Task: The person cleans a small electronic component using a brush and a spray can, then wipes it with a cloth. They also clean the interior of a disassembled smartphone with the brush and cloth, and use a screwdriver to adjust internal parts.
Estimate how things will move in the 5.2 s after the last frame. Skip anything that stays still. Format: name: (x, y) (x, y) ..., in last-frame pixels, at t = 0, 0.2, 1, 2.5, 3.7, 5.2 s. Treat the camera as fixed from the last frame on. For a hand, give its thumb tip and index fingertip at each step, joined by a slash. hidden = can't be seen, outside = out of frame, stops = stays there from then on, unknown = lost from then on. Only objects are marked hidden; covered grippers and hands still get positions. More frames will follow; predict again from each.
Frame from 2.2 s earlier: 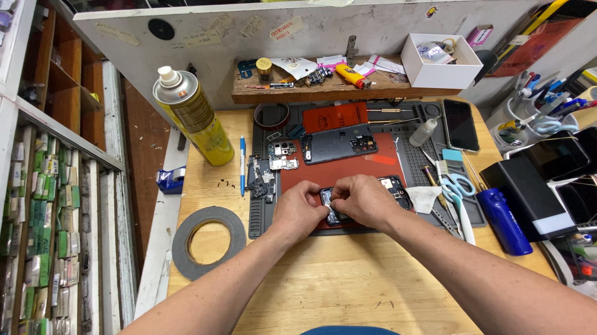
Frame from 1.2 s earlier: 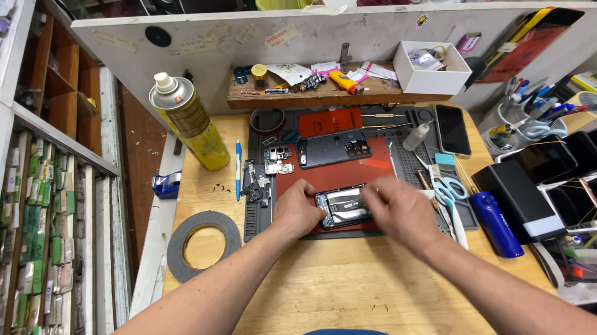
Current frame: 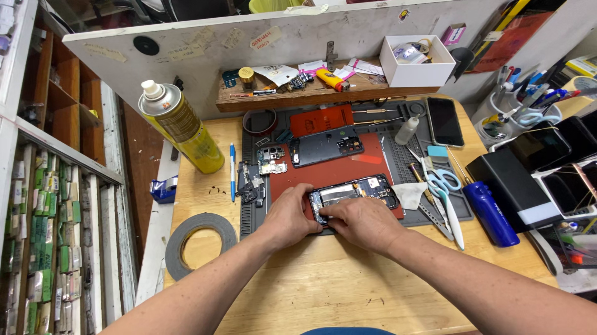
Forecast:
opened smartphone chassis: (353, 198) (353, 197) (354, 200) (349, 199) (349, 199) (335, 204)
gold precision screwdriver: (419, 181) (419, 181) (414, 173) (375, 158) (331, 146) (326, 176)
left hand: (322, 231)/(309, 186) (323, 231)/(310, 187) (324, 232)/(310, 188) (287, 180)/(288, 182) (298, 179)/(301, 175) (315, 207)/(307, 211)
right hand: (330, 223)/(322, 211) (330, 225)/(322, 212) (419, 181)/(424, 179) (369, 158)/(368, 163) (324, 150)/(345, 114) (321, 181)/(325, 166)

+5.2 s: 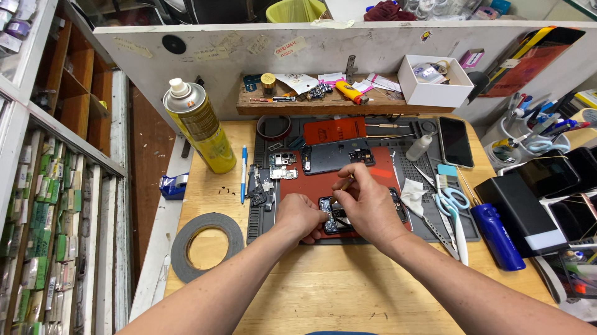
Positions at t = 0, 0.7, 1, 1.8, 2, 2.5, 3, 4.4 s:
opened smartphone chassis: (347, 216) (344, 215) (344, 215) (341, 222) (340, 222) (340, 221) (364, 212) (367, 206)
gold precision screwdriver: (342, 188) (340, 189) (339, 190) (319, 187) (318, 186) (317, 187) (408, 244) (425, 199)
left hand: (326, 217)/(319, 220) (326, 217)/(319, 220) (326, 217)/(319, 219) (327, 216)/(320, 218) (327, 216)/(320, 217) (325, 217)/(319, 219) (337, 242)/(320, 193) (305, 185)/(303, 184)
right hand: (336, 192)/(342, 177) (334, 194)/(339, 178) (331, 195)/(336, 180) (328, 200)/(320, 184) (326, 198)/(315, 182) (323, 196)/(315, 183) (405, 226)/(399, 217) (435, 185)/(437, 197)

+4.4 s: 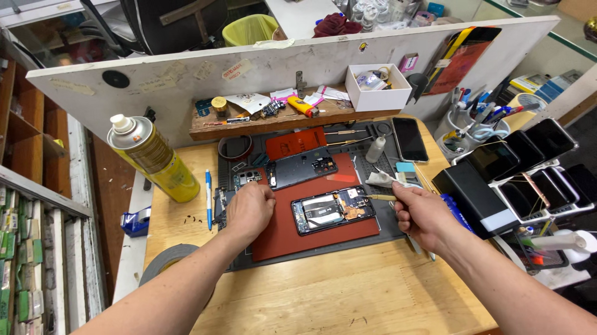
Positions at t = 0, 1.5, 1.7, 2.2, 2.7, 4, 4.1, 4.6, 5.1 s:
opened smartphone chassis: (333, 208) (333, 208) (333, 208) (333, 208) (312, 222) stops
gold precision screwdriver: (388, 198) (332, 191) (331, 192) (314, 193) (302, 201) (289, 202) (290, 201) hidden hidden
left hand: (273, 201)/(271, 200) (292, 198)/(294, 193) (294, 200)/(295, 196) (283, 215)/(299, 191) (278, 225)/(293, 194) (298, 235)/(291, 208) (300, 233)/(291, 205) (295, 241)/(289, 222) (296, 242)/(290, 223)
right hand: (395, 184)/(399, 195) (334, 181)/(339, 171) (331, 182)/(335, 172) (313, 194)/(311, 184) (305, 200)/(297, 193) (294, 211)/(297, 202) (291, 209)/(291, 198) (296, 203)/(291, 197) (294, 209)/(291, 200)

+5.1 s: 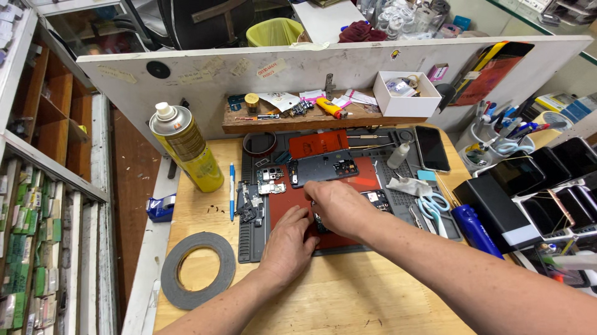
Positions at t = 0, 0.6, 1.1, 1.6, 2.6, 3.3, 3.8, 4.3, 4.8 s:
opened smartphone chassis: (326, 221) (325, 219) (348, 215) stops
gold precision screwdriver: hidden hidden (324, 205) (333, 209) (409, 189) (423, 166) (419, 165) (415, 163) (366, 172)
left hand: (315, 240)/(309, 221) (314, 240)/(308, 221) (287, 204)/(286, 201) (287, 202)/(288, 204) (303, 197)/(303, 193) (333, 177)/(334, 174) (343, 185)/(340, 176) (327, 178)/(325, 173) (325, 172)/(330, 163)
right hand: (316, 207)/(314, 198) (317, 208)/(312, 197) (321, 210)/(320, 199) (325, 208)/(328, 195) (412, 183)/(413, 181) (422, 163)/(422, 159) (420, 160)/(421, 157) (431, 159)/(429, 152) (382, 165)/(373, 153)

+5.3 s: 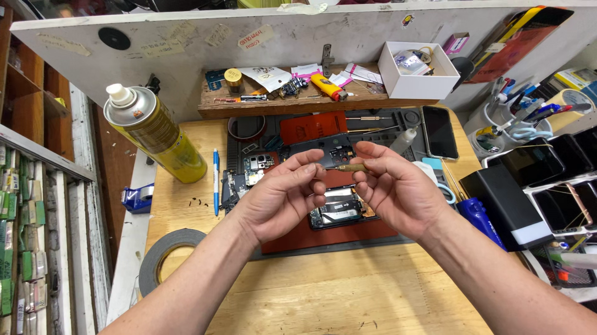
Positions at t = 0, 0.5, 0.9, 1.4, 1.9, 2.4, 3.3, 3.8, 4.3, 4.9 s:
gold precision screwdriver: (354, 167) (349, 170) (349, 172) (379, 173) (446, 162) (434, 160) (454, 154) (419, 160) (353, 168) (340, 188)
left hand: (310, 166)/(319, 154) (304, 173)/(307, 173) (310, 173)/(311, 174) (321, 178)/(321, 179) (371, 189)/(376, 186) (406, 160)/(406, 156) (402, 155)/(402, 150) (373, 153)/(370, 149) (311, 169)/(313, 165) (274, 216)/(277, 206)
right hand: (369, 160)/(361, 147) (368, 164)/(362, 154) (366, 167)/(362, 157) (400, 171)/(396, 162) (454, 159)/(454, 160) (436, 156)/(436, 156) (458, 148)/(458, 145) (437, 154)/(434, 151) (368, 160)/(367, 155) (355, 181)/(354, 174)

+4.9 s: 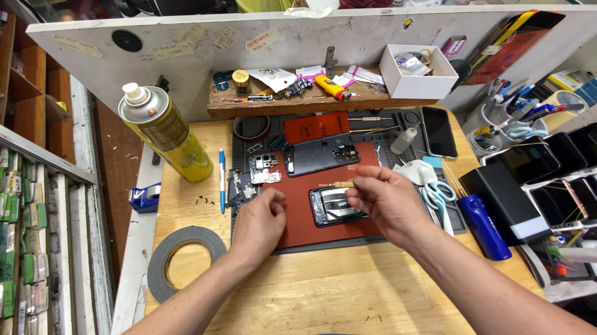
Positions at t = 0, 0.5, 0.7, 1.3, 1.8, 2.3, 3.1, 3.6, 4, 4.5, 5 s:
opened smartphone chassis: (346, 205) (346, 205) (346, 205) (346, 205) (346, 205) (346, 205) (347, 205) (344, 204) (341, 203) (336, 207) (334, 210)
gold precision screwdriver: (345, 184) (342, 195) (345, 196) (347, 195) (346, 198) (349, 195) (347, 198) (340, 203) (318, 203) (312, 204) (313, 207)
left hand: (281, 213)/(284, 203) (311, 211)/(303, 205) (316, 208)/(310, 206) (317, 203)/(312, 205) (317, 204)/(312, 205) (315, 211)/(312, 213) (317, 224)/(311, 203) (318, 232)/(306, 205) (319, 228)/(307, 202) (316, 229)/(306, 200) (313, 234)/(302, 196)
right hand: (360, 177)/(359, 171) (352, 190)/(352, 183) (355, 190)/(354, 181) (356, 189)/(354, 180) (355, 191)/(353, 183) (349, 195)/(344, 178) (347, 199)/(340, 182) (339, 203)/(334, 186) (323, 210)/(312, 200) (320, 207)/(317, 200) (311, 211)/(316, 205)

